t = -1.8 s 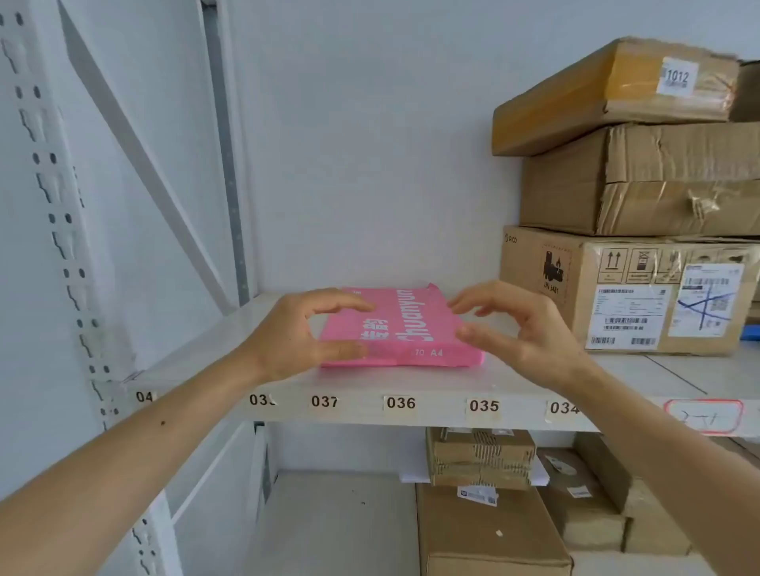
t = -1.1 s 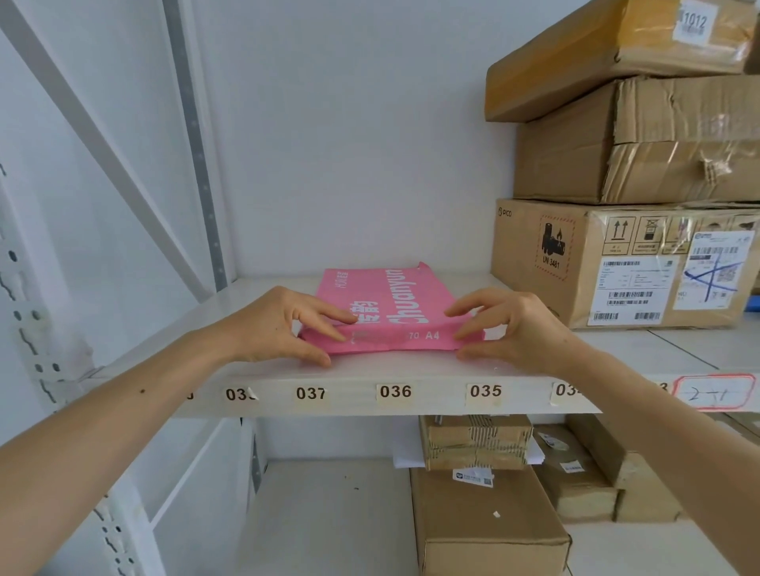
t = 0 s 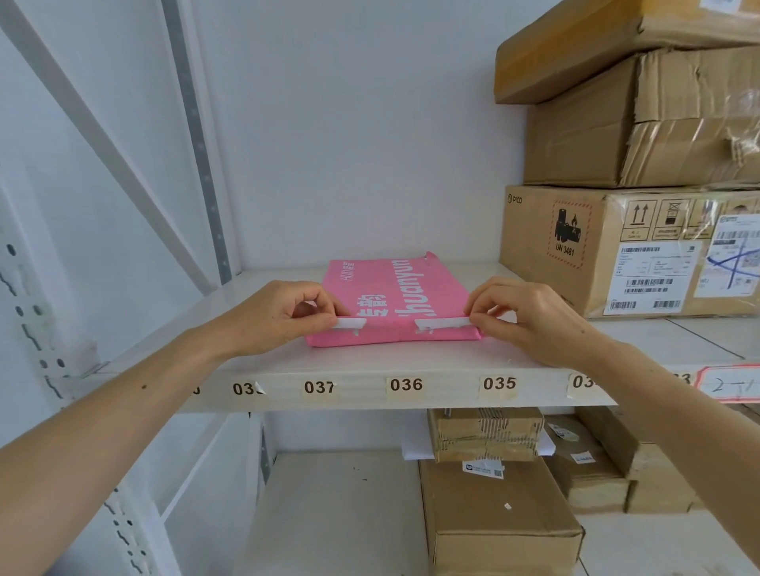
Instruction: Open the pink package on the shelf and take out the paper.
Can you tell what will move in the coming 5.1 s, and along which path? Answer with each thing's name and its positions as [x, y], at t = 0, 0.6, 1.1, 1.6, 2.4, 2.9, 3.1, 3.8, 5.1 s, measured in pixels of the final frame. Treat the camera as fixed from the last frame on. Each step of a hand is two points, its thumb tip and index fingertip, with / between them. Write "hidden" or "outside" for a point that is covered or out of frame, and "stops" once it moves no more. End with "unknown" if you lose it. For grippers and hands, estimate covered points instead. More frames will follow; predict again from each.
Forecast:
pink paper package: [392, 300] [397, 300] [399, 301] [395, 298] [389, 298] [390, 299] [392, 300] [421, 317] hidden
stack of white paper sheets: hidden hidden hidden hidden [390, 325] [391, 325] [392, 325] [394, 340] [437, 474]
left hand: [337, 321]/[332, 326] [333, 301]/[331, 308] [361, 317]/[379, 306] [388, 308]/[377, 304] [399, 351]/[379, 290] [397, 354]/[378, 290] [395, 353]/[379, 292] [395, 366]/[378, 303] [334, 469]/[335, 492]
right hand: [474, 318]/[474, 324] [479, 307]/[477, 312] [470, 298]/[457, 296] [434, 330]/[426, 342] [412, 313]/[412, 309] [416, 308]/[426, 316] [419, 311]/[429, 314] [433, 331]/[442, 336] [522, 429]/[549, 409]

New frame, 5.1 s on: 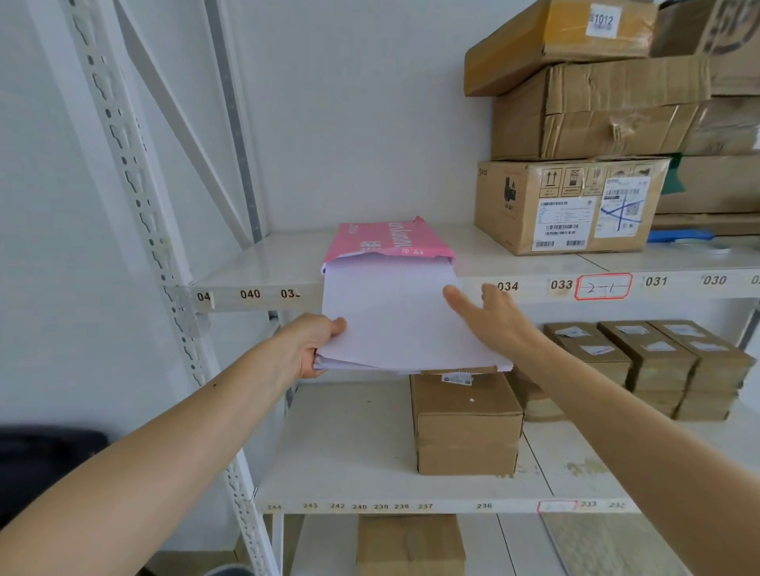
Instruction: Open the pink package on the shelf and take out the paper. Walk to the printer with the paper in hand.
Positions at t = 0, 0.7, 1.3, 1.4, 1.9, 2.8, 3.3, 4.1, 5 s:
stack of white paper sheets: [401, 315] [418, 356] [467, 325] [478, 320] [546, 306] [673, 341] outside outside outside
left hand: [347, 325]/[348, 335] [362, 367]/[362, 366] [408, 352]/[412, 344] [416, 345]/[423, 339] [481, 331]/[497, 329] [599, 354]/[605, 349] [714, 392]/[721, 390] outside outside
right hand: [445, 289]/[473, 295] [474, 363]/[472, 353] [535, 344]/[532, 336] [545, 338]/[542, 331] [609, 332]/[605, 323] [738, 410]/[739, 409] outside outside outside

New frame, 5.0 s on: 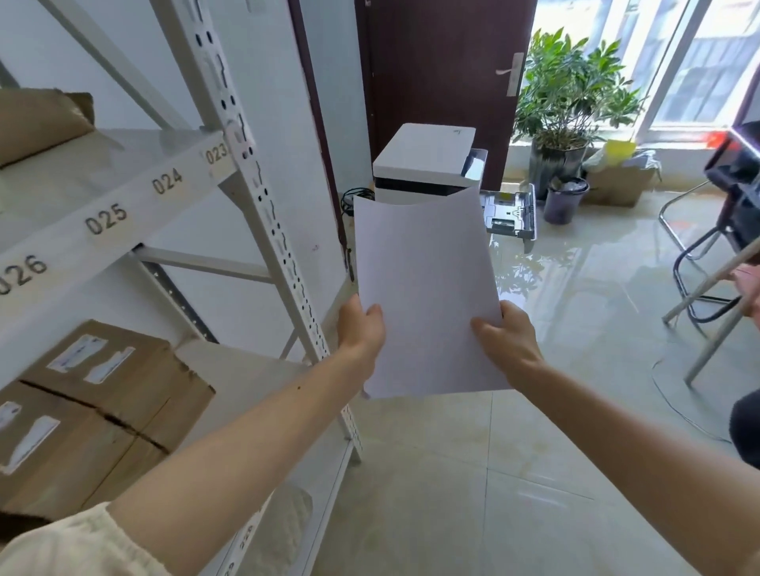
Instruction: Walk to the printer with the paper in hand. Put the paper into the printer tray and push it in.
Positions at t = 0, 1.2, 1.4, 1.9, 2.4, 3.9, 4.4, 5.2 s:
stack of white paper sheets: [427, 295] [474, 191] [485, 180] [494, 158] [504, 146] [482, 154] [504, 180] [520, 214]
left hand: [371, 308]/[380, 305] [440, 182]/[445, 183] [454, 171]/[458, 169] [468, 148]/[469, 149] [487, 137]/[484, 139] [492, 152]/[484, 156] [519, 178]/[513, 178] [531, 208]/[522, 214]
right hand: [480, 321]/[478, 315] [514, 191]/[512, 190] [525, 178]/[522, 176] [532, 150]/[529, 149] [544, 135]/[540, 136] [510, 128]/[509, 133] [529, 155]/[531, 158] [536, 187]/[535, 191]

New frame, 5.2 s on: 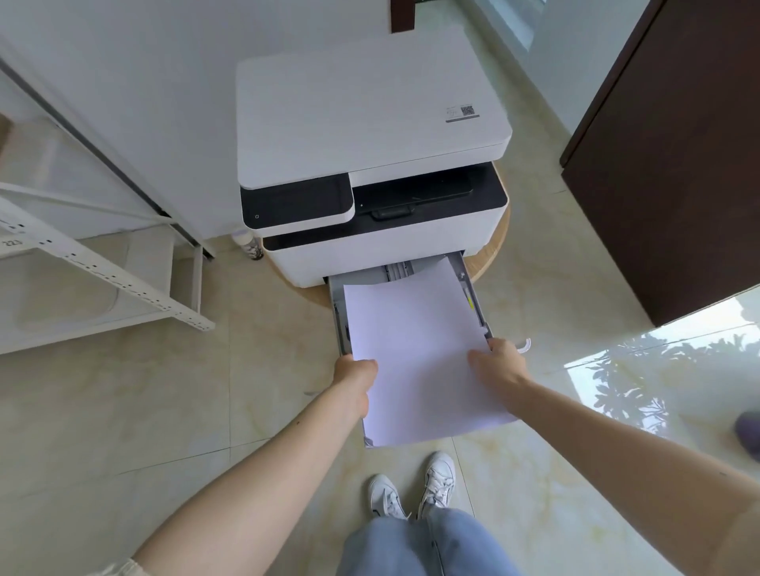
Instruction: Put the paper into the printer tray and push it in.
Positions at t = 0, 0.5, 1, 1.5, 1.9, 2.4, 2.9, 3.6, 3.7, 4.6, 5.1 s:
stack of white paper sheets: [418, 353] [412, 327] [411, 309] stops
left hand: [372, 366]/[370, 354] [367, 328]/[356, 326] [364, 346]/[361, 339] [359, 347]/[365, 354] [418, 364]/[400, 349] [416, 382]/[413, 356] [418, 373]/[414, 358] [356, 330]/[340, 325] [355, 333]/[349, 334] [361, 332]/[350, 325] [377, 399]/[341, 322]
right hand: [479, 356]/[470, 360] [472, 339]/[474, 339] [465, 313]/[457, 310] [476, 335]/[470, 335] [474, 338]/[471, 335] [480, 335]/[472, 337] [473, 335]/[487, 332] [462, 310]/[474, 307] [467, 310]/[474, 311] [464, 315]/[471, 313] [475, 382]/[473, 310]

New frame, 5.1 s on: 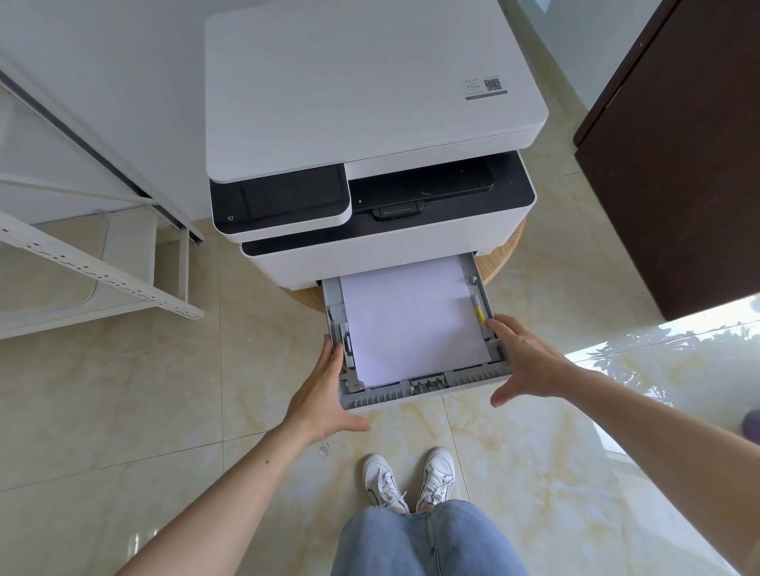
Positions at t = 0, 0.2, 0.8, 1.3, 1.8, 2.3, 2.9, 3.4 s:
stack of white paper sheets: [413, 319] [413, 319] [408, 306] [403, 288] [401, 277] [399, 275] [391, 273] hidden
gray printer paper tray: [412, 328] [412, 327] [408, 315] [403, 296] [402, 284] [401, 282] [399, 277] [390, 268]
left hand: [376, 425]/[336, 333] [375, 415]/[335, 332] [362, 385]/[326, 308] [355, 342]/[320, 287] [349, 316]/[300, 296] [335, 315]/[275, 269] [328, 304]/[275, 273] [322, 282]/[271, 266]
right hand: [488, 406]/[486, 321] [487, 394]/[487, 318] [477, 365]/[479, 296] [467, 318]/[471, 270] [459, 292]/[494, 255] [461, 291]/[503, 223] [458, 273]/[500, 218] [450, 250]/[503, 212]

